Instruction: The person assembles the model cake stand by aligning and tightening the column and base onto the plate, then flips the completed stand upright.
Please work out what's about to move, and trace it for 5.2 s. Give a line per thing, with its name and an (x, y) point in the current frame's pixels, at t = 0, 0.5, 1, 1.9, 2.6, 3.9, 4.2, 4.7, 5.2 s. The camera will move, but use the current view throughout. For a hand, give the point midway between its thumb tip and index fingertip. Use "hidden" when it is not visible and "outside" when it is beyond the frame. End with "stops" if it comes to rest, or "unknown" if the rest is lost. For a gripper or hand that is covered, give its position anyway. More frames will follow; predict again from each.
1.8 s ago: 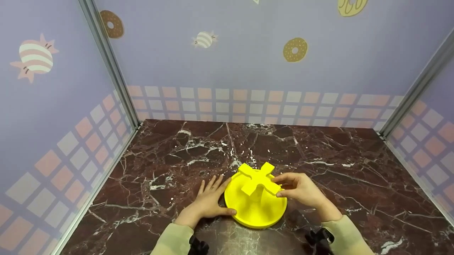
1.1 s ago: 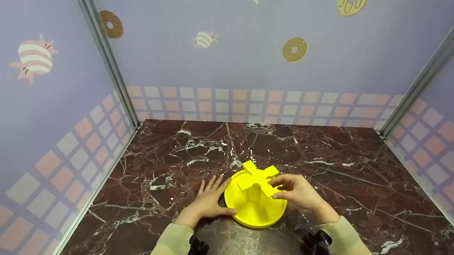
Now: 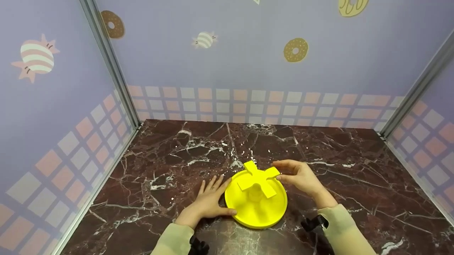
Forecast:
right hand: (271, 168) (273, 173) (274, 179) (270, 185) (268, 187) (267, 188) (267, 188) (266, 188) (271, 184)

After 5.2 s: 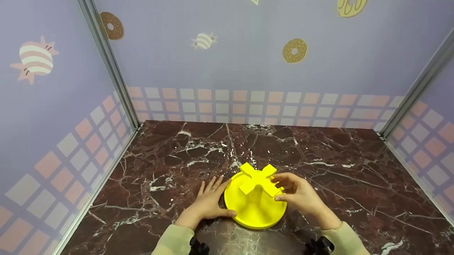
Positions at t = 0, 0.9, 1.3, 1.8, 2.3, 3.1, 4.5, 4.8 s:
yellow cross-shaped base with column: (259, 178) (259, 178) (259, 178) (258, 178) (257, 170) (259, 146) hidden hidden
yellow round plate: (255, 202) (255, 202) (255, 202) (255, 201) (256, 196) (260, 179) (254, 172) (257, 170)
right hand: (270, 185) (279, 199) (278, 198) (276, 197) (277, 191) (285, 176) (282, 173) (286, 170)

